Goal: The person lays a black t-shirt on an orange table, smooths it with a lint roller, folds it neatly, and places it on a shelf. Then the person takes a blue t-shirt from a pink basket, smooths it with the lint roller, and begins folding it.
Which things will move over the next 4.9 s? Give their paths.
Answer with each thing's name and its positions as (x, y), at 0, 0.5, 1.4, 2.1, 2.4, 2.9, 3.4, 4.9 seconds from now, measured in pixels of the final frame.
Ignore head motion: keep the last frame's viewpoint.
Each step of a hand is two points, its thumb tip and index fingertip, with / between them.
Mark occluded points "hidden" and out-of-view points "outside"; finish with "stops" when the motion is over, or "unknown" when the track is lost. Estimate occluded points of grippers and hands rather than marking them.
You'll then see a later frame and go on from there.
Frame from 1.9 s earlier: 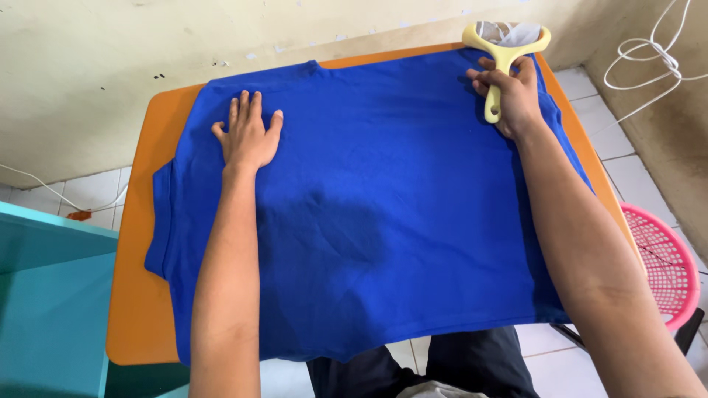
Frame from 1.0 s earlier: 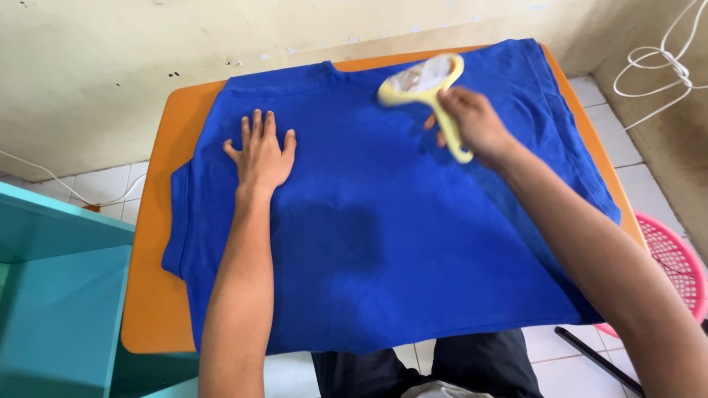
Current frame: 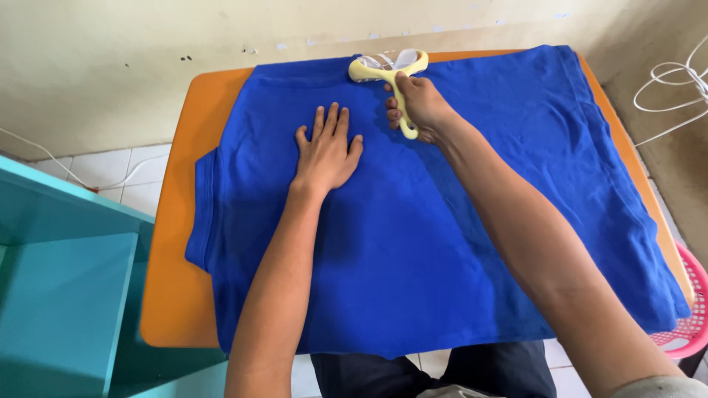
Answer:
yellow lint roller: (392, 74) (424, 147) (427, 177) (412, 128) (431, 186) (438, 160) (412, 83) (489, 170)
left hand: (356, 138)/(340, 109) (359, 137)/(345, 107) (354, 139)/(343, 111) (356, 137)/(345, 109) (355, 137)/(345, 111) (374, 147)/(365, 123) (384, 158)/(375, 129) (382, 160)/(374, 130)
right hand: (400, 71)/(387, 91) (437, 149)/(418, 164) (441, 185)/(421, 201) (422, 135)/(406, 152) (448, 194)/(438, 209) (454, 190)/(467, 148) (413, 117)/(429, 78) (499, 205)/(505, 163)

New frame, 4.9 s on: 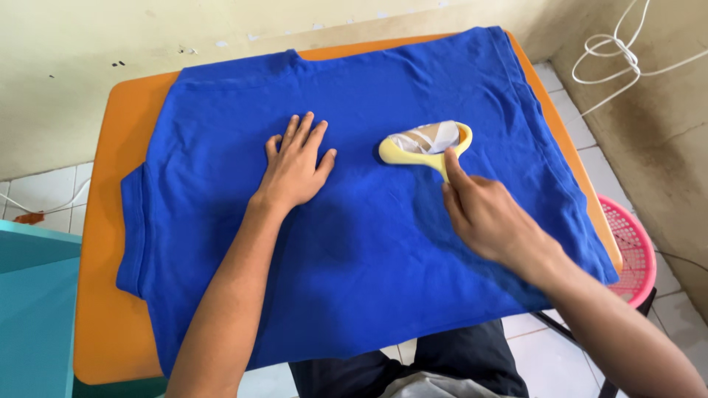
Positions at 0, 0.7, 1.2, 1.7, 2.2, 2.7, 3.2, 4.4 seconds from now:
yellow lint roller: (431, 155) (401, 84) (424, 150) (399, 49) (485, 139) (452, 40) (511, 89) (514, 124)
left hand: (331, 153)/(320, 122) (327, 156)/(316, 124) (330, 155)/(318, 123) (333, 155)/(323, 125) (404, 177)/(395, 153) (516, 304)/(528, 230) (467, 144)/(460, 138) (433, 114)/(423, 86)
right hand: (443, 188)/(446, 146) (412, 108)/(418, 73) (437, 186)/(443, 144) (408, 72)/(418, 44) (499, 173)/(507, 131) (458, 55)/(465, 32) (527, 125)/(536, 83) (536, 150)/(541, 109)

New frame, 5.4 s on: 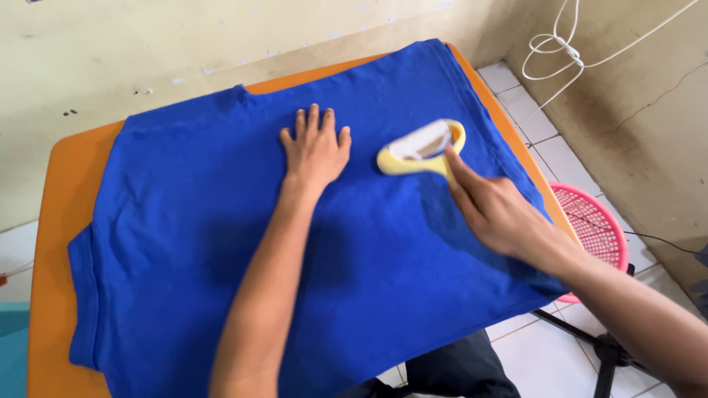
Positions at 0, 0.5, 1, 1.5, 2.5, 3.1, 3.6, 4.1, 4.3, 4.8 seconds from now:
yellow lint roller: (427, 158) (369, 85) (406, 156) (285, 187) (283, 202) (97, 211) (189, 204) (88, 214) (79, 214) (217, 184)
left hand: (343, 131)/(326, 110) (275, 168)/(265, 140) (256, 164)/(248, 139) (162, 216)/(142, 194) (77, 234)/(82, 231) (75, 242)/(74, 247) (70, 241)/(73, 242) (69, 247)/(72, 243) (71, 237)/(69, 242) (90, 239)/(77, 224)
right hand: (452, 182)/(450, 139) (380, 106)/(386, 74) (424, 186)/(426, 142) (315, 211)/(302, 169) (324, 212)/(305, 169) (138, 212)/(112, 179) (221, 207)/(197, 173) (128, 214)/(107, 180) (118, 213)/(100, 180) (244, 187)/(230, 154)

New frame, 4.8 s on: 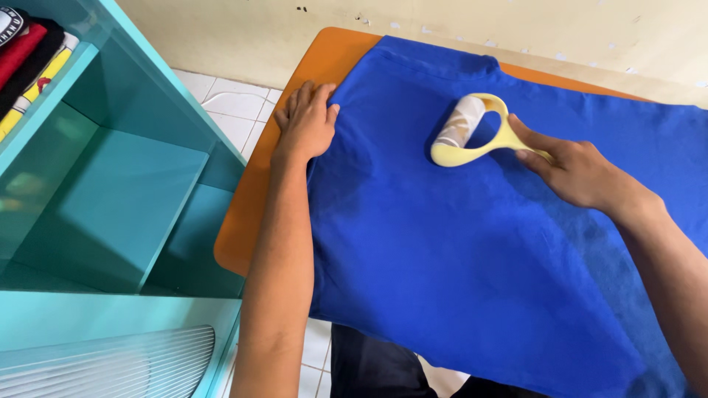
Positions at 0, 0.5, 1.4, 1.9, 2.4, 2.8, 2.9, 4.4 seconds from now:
yellow lint roller: (481, 133) (394, 82) (568, 159) (454, 110) (694, 200) (705, 204) (634, 193) (549, 140)
left hand: (335, 107)/(332, 88) (338, 112)/(343, 96) (415, 131)/(407, 102) (380, 132)/(375, 98) (383, 121)/(373, 96) (434, 134)/(433, 111) (479, 162)/(477, 137) (475, 157)/(479, 131)
right hand: (513, 152)/(511, 115) (424, 102)/(423, 67) (599, 180)/(594, 151) (478, 125)/(472, 91) outside outside (675, 192)/(662, 182) (561, 130)/(568, 138)

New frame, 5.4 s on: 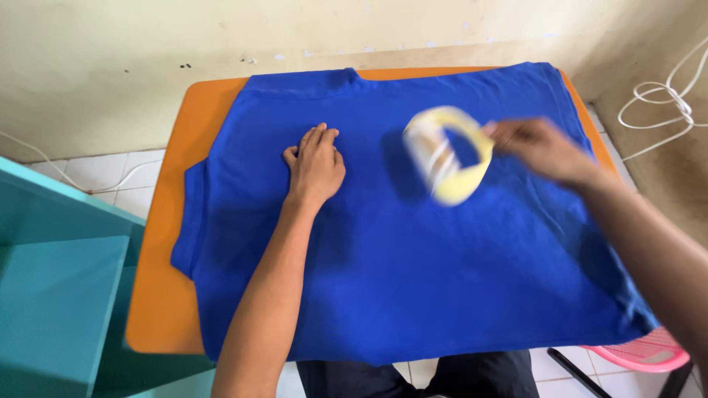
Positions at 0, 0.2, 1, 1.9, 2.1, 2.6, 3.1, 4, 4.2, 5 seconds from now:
blue t-shirt: (393, 210) (393, 210) (398, 213) (411, 208) (409, 209) (405, 216) (404, 220) (398, 222) (396, 225) (391, 218)
yellow lint roller: (456, 153) (416, 241) (399, 243) stops
left hand: (333, 153)/(332, 133) (316, 145)/(319, 128) (248, 111)/(219, 101) (224, 86)/(210, 72) (221, 93)/(215, 74) (205, 140)/(199, 111) (225, 184)/(233, 172) (238, 143)/(220, 139) (247, 147)/(224, 137) (244, 159)/(232, 121)
right hand: (496, 134)/(488, 143) (439, 212)/(436, 209) (530, 75)/(548, 68) (546, 56)/(554, 52) (552, 68)/(559, 65) (583, 99)/(587, 99) (578, 151)/(563, 148) (569, 172)/(565, 158) (560, 160)/(559, 153) (334, 163)/(335, 131)

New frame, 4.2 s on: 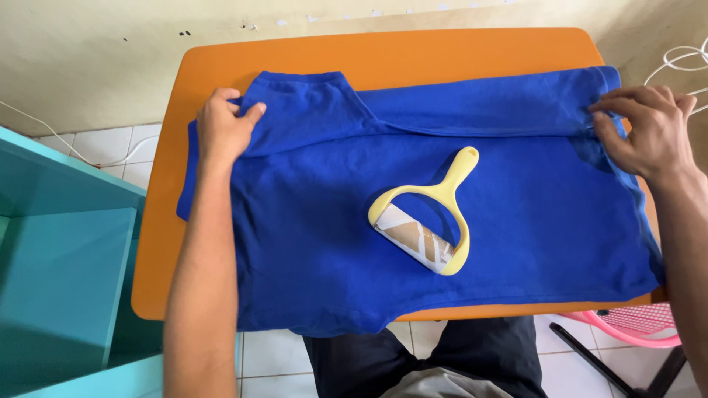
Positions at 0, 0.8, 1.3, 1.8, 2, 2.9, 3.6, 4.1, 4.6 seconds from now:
blue t-shirt: (415, 193) (410, 186) (408, 192) (409, 188) (414, 193) (411, 187) (405, 194) (399, 187) (396, 190)
left hand: (261, 107)/(236, 96) (259, 119)/(246, 77) (224, 146)/(275, 150) (241, 89)/(231, 80) (236, 101)/(226, 100) (249, 112)/(222, 91) (285, 126)/(260, 94) (372, 119)/(358, 84) (369, 89)/(355, 86)
right hand: (600, 126)/(598, 119) (356, 125)/(357, 89) (383, 165)/(351, 151) (538, 62)/(534, 60) (579, 71)/(581, 70) (577, 61)/(583, 55) (502, 96)/(507, 65) (485, 77)/(488, 53) (573, 68)/(590, 63)

